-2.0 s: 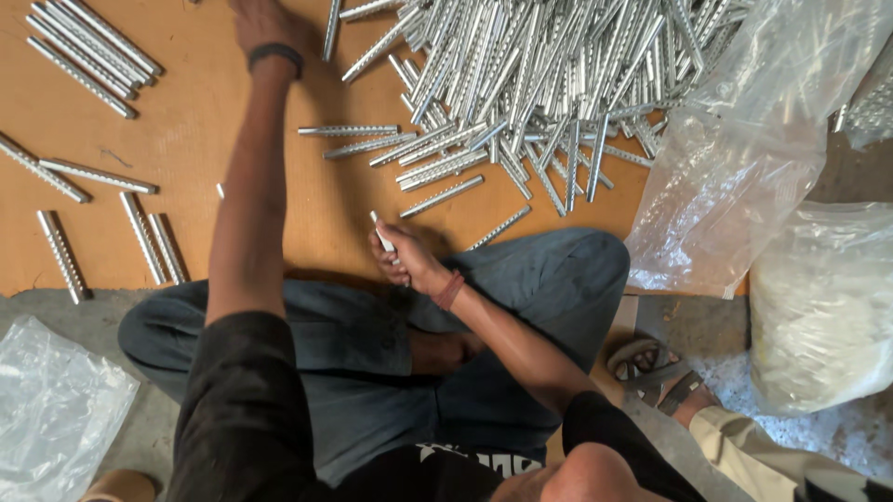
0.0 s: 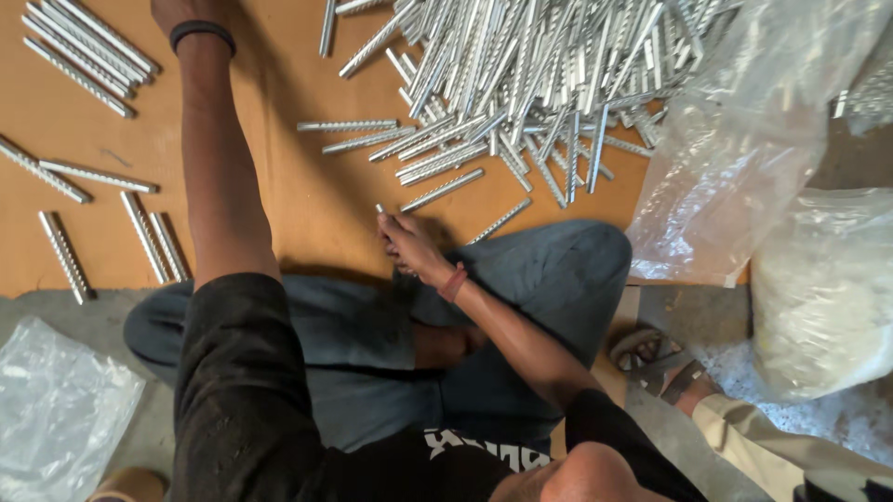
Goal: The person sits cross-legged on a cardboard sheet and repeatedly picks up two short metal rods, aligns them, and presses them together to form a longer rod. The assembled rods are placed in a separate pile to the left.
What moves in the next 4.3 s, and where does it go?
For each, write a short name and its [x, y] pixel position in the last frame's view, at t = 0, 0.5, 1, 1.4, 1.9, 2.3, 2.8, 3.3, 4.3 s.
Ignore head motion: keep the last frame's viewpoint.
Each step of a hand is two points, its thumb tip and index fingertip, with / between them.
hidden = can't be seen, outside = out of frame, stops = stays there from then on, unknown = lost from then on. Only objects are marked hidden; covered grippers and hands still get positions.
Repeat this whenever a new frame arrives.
perforated silver metal rod: hidden [224, 155] [287, 159] [317, 155] [314, 153] [317, 156] [317, 166] [318, 181] hidden
perforated silver metal rod: hidden [258, 147] [297, 152] [315, 148] [353, 154] hidden hidden hidden hidden
left hand: outside [260, 167]/[236, 162] [307, 158]/[325, 172] [327, 159]/[346, 169] [360, 159]/[371, 176] unknown
right hand: [381, 215]/[387, 238] [377, 218]/[382, 240] [367, 236]/[379, 250] [374, 229]/[382, 242] [397, 212]/[397, 238] [392, 211]/[398, 233] [387, 208]/[384, 232] [374, 223]/[384, 239] [392, 201]/[391, 227]

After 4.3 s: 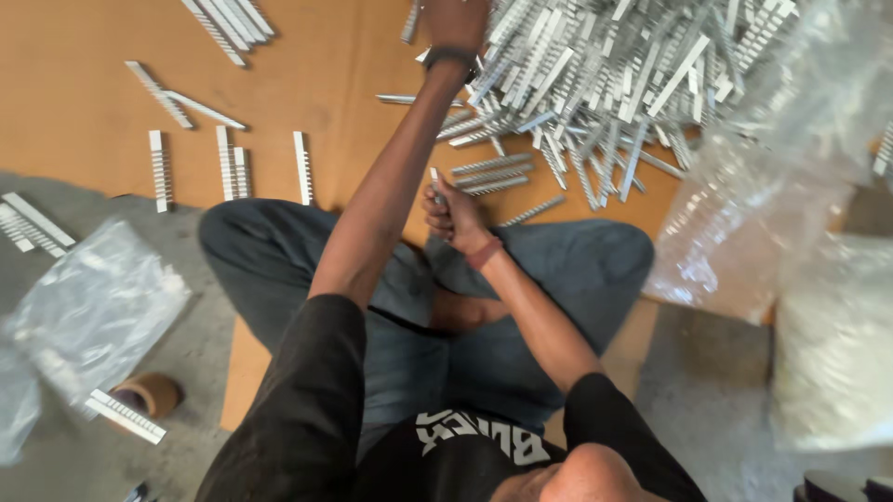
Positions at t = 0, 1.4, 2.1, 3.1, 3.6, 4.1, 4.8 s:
perforated silver metal rod: [303, 167] [448, 46] hidden hidden hidden hidden hidden
perforated silver metal rod: [243, 174] [243, 174] [237, 179] [387, 127] [388, 118] [410, 120] [406, 113]
left hand: [469, 9]/outside [459, 49]/[462, 46] [244, 152]/[236, 162] [389, 107]/[394, 121] [403, 103]/[402, 106] [425, 105]/[429, 116] [416, 110]/[418, 118]

